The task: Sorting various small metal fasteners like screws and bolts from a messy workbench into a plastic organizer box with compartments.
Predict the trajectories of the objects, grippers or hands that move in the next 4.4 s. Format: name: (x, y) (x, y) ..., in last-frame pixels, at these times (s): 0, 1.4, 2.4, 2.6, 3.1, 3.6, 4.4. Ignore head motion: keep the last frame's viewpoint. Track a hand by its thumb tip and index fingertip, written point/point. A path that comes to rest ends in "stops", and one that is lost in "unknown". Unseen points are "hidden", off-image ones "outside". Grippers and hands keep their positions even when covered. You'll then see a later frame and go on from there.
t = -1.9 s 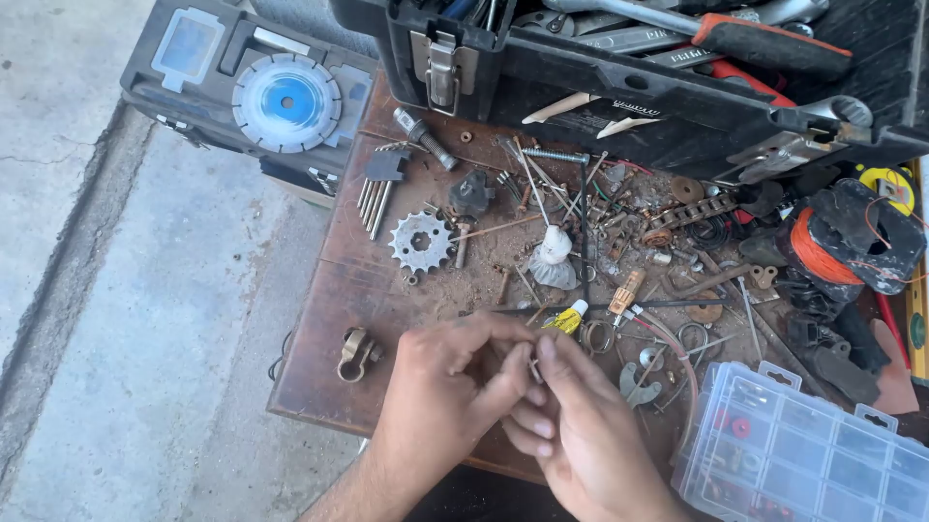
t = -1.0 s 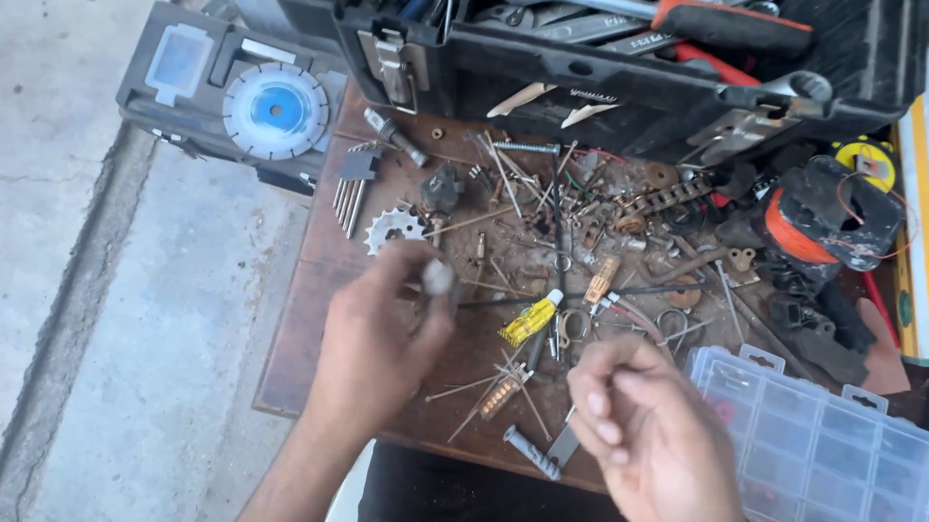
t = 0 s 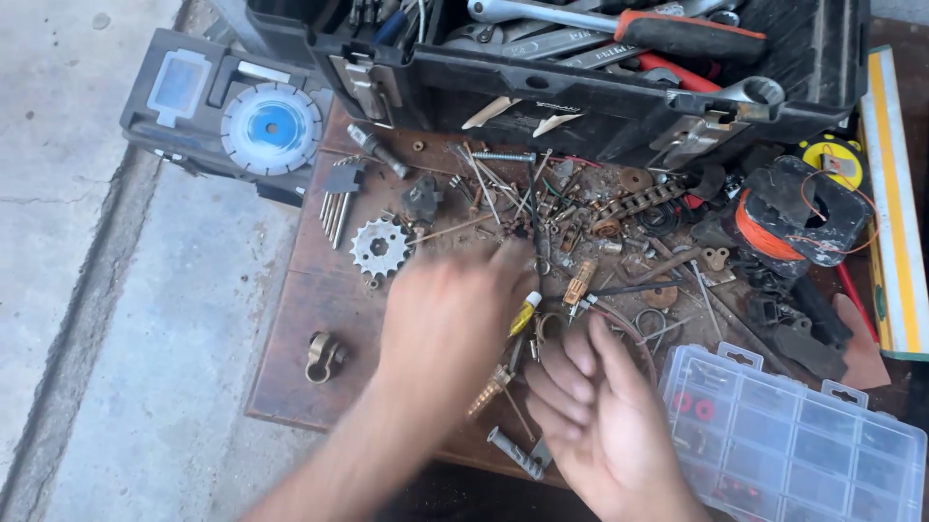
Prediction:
left hand: (532, 276)/(512, 270) (584, 346)/(569, 332) (596, 265)/(597, 260) (651, 425)/(650, 403) (591, 236)/(583, 235) (591, 243)/(580, 235) (700, 366)/(680, 307)
right hand: (589, 319)/(584, 370) (616, 316)/(556, 322) (657, 378)/(633, 419) (649, 372)/(589, 377) (623, 418)/(631, 484) (664, 421)/(665, 479) outside/(898, 240)

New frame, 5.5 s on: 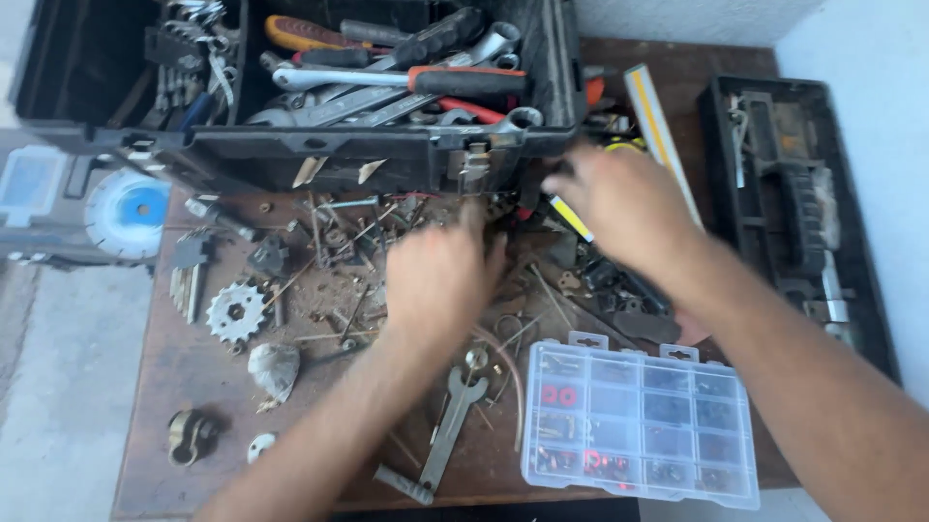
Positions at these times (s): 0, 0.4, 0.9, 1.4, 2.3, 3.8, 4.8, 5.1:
short roller chain: (455, 253) (445, 268) (402, 255) (397, 259) (388, 268) stops
black plastic housing with red switch: (493, 222) (493, 222) (493, 222) (477, 243) (389, 300) hidden (408, 307) (408, 307)
yellow glue tube: (380, 344) (380, 344) (380, 344) (378, 350) (374, 360) hidden (363, 361) (363, 361)
left hand: (499, 249)/(471, 231) (442, 305)/(442, 284) (394, 278)/(379, 260) (483, 292)/(438, 293) (377, 305)/(367, 334) (466, 278)/(474, 283) (498, 404)/(507, 377) (498, 408)/(511, 379)
right hand: (554, 182)/(572, 173) (577, 200)/(573, 199) (622, 223)/(616, 197) (631, 278)/(623, 254) (612, 365)/(592, 352) (539, 478)/(540, 465) (528, 394)/(536, 369) (525, 402)/(536, 371)

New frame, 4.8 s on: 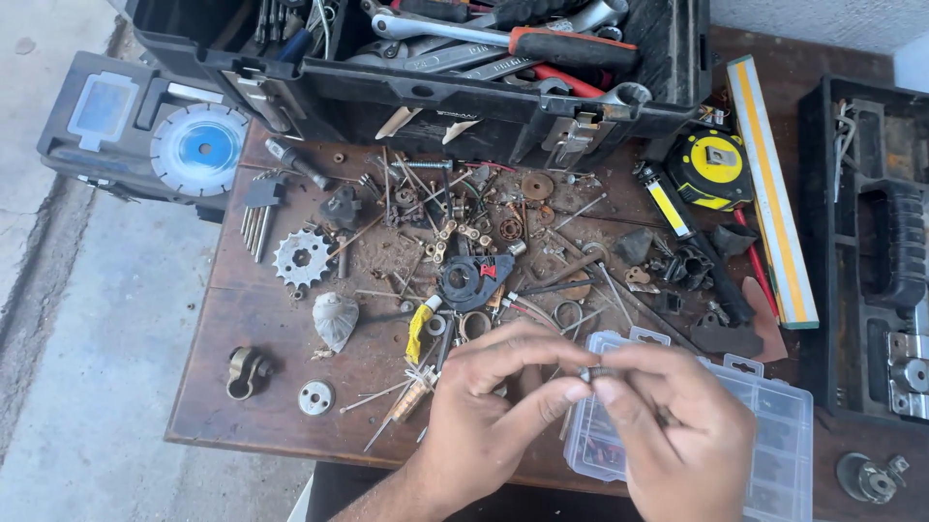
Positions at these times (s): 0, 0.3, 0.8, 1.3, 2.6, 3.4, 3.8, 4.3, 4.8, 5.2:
short steel bolt: (598, 376) (601, 383) (670, 441) (664, 399) (669, 370) hidden hidden hidden hidden hidden
left hand: (586, 387)/(593, 360) (581, 391)/(595, 363) (497, 241)/(509, 253) (554, 250)/(530, 239) (665, 291)/(597, 307) (568, 413)/(567, 422) (576, 414)/(582, 431) (576, 419)/(581, 434) (671, 495)/(678, 502) (724, 501)/(743, 470)
right hand: (598, 382)/(606, 359) (597, 389)/(611, 360) (656, 406)/(656, 458) (657, 387)/(653, 426) (697, 366)/(666, 398) (709, 382)/(650, 420) (751, 407)/(705, 439) (759, 476)/(738, 476) (740, 514)/(729, 494) outside/(741, 466)

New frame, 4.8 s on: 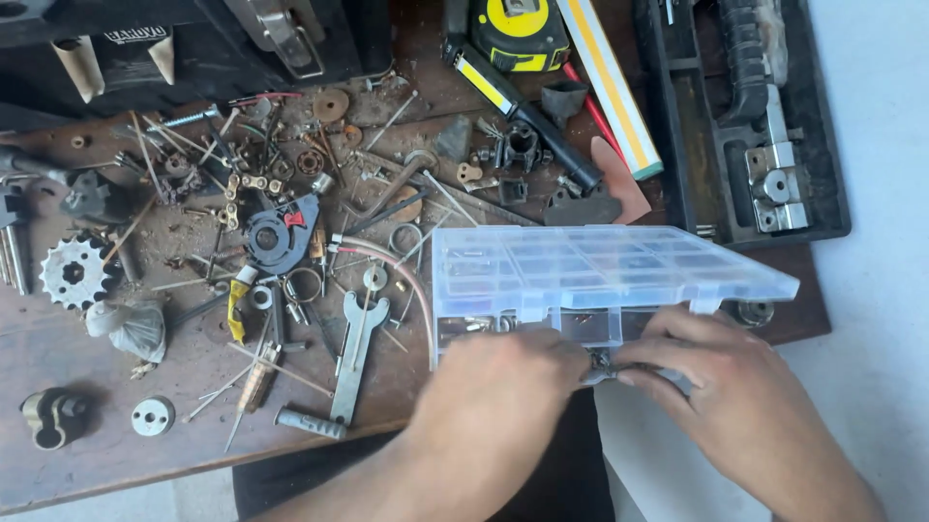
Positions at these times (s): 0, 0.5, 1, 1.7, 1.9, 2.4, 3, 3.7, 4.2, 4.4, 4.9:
clear plastic organizer box: (578, 319) (578, 319) (578, 319) (578, 319) (578, 319) (578, 319) (527, 316) (543, 306) stops
left hand: (544, 385)/(555, 389) (560, 379)/(582, 341) (408, 402)/(389, 391) (386, 298)/(388, 289) (377, 282)/(373, 302) (367, 390)/(350, 387) (404, 394)/(410, 407) (440, 314)/(438, 305) (442, 301)/(445, 288) (453, 324)/(454, 310) (416, 370)/(411, 353)
right hand: (626, 378)/(617, 362) (644, 383)/(619, 332) unknown

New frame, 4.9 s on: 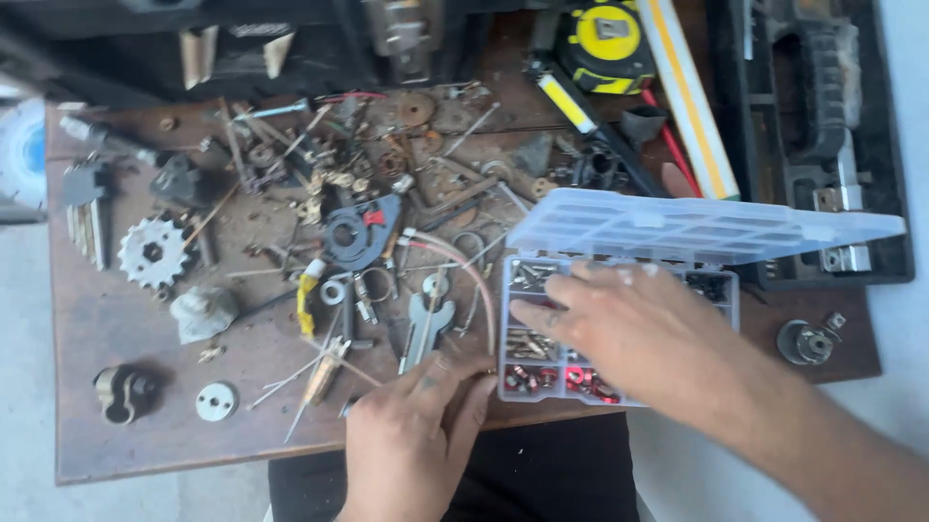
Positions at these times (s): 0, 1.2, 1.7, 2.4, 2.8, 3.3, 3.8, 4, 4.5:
red anodized washer: hidden hidden hidden hidden hidden hidden hidden (552, 372) (542, 354)
left hand: (490, 379)/(486, 361) (483, 399)/(479, 383) (492, 402)/(488, 386) (503, 405)/(493, 390) (493, 407)/(486, 392) (490, 412)/(479, 397) (493, 414)/(484, 399) (509, 394)/(491, 381) (484, 335)/(466, 333)
right hand: (605, 323)/(518, 307) (608, 300)/(588, 313) (589, 301)/(547, 298) (585, 293)/(528, 300) (574, 294)/(557, 303) (593, 296)/(574, 304) (594, 316)/(555, 314) (555, 375)/(535, 378) (544, 378)/(509, 340)

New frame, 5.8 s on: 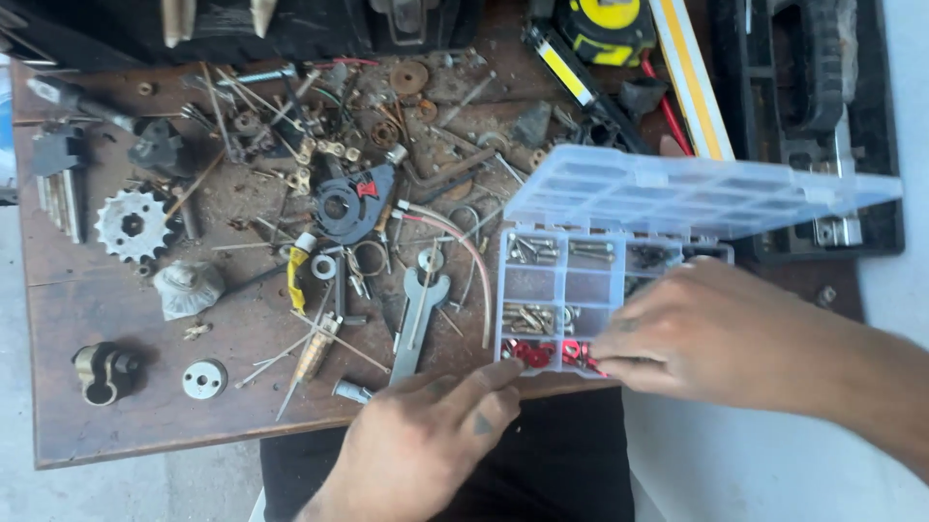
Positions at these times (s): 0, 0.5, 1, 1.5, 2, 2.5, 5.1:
red anodized washer: (592, 362) (570, 357) hidden hidden hidden hidden hidden
left hand: (491, 402)/(500, 402) (489, 386)/(497, 391) (504, 308)/(504, 295) (499, 303)/(505, 287) (513, 322)/(525, 313) (578, 344)/(588, 334) unknown
right hand: (599, 366)/(622, 369) (584, 365)/(623, 364) (674, 251)/(650, 218) (749, 253)/(727, 218) (769, 314)/(747, 271) (829, 385)/(828, 368) (740, 349)/(746, 327)

